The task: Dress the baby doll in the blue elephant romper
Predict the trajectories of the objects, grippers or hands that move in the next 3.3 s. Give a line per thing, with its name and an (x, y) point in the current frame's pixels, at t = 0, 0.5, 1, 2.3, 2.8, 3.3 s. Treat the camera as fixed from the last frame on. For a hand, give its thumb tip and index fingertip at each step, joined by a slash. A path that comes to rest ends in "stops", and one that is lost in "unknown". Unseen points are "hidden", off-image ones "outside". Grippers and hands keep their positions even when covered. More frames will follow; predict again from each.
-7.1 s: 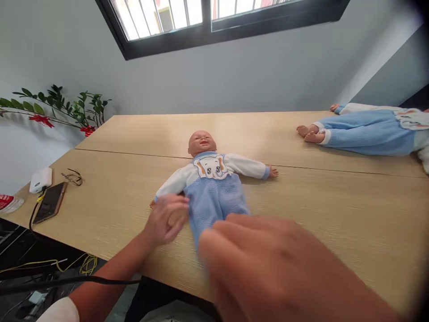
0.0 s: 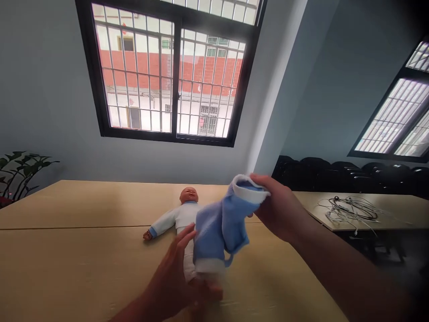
blue elephant romper: (223, 224) (205, 193) (205, 261) (212, 269) (212, 273) (211, 273)
left hand: (203, 272)/(195, 234) (170, 186)/(172, 180) (185, 274)/(193, 259) (200, 266)/(197, 258) (201, 265)/(203, 262) (198, 245)/(195, 253)
right hand: (247, 172)/(249, 187) (235, 167)/(239, 177) (220, 257)/(217, 254) (212, 250)/(210, 257) (206, 249)/(202, 252) (208, 264)/(200, 248)

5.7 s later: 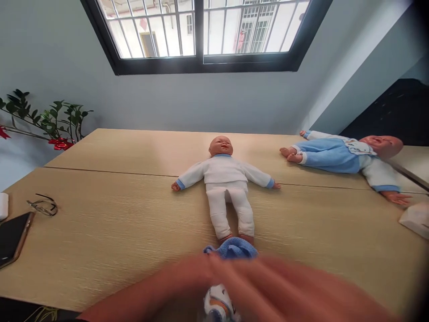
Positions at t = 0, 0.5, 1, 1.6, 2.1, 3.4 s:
baby doll in white top and leggings: (226, 180) (224, 178) (224, 171) (227, 172) (230, 173) (223, 180)
blue elephant romper: (229, 255) (243, 285) (238, 269) (218, 265) (209, 263) (222, 211)
right hand: (225, 269)/(212, 240) (212, 215)/(218, 218) (211, 210)/(217, 213) (214, 206)/(215, 214) (216, 204)/(208, 210) (254, 198)/(245, 184)

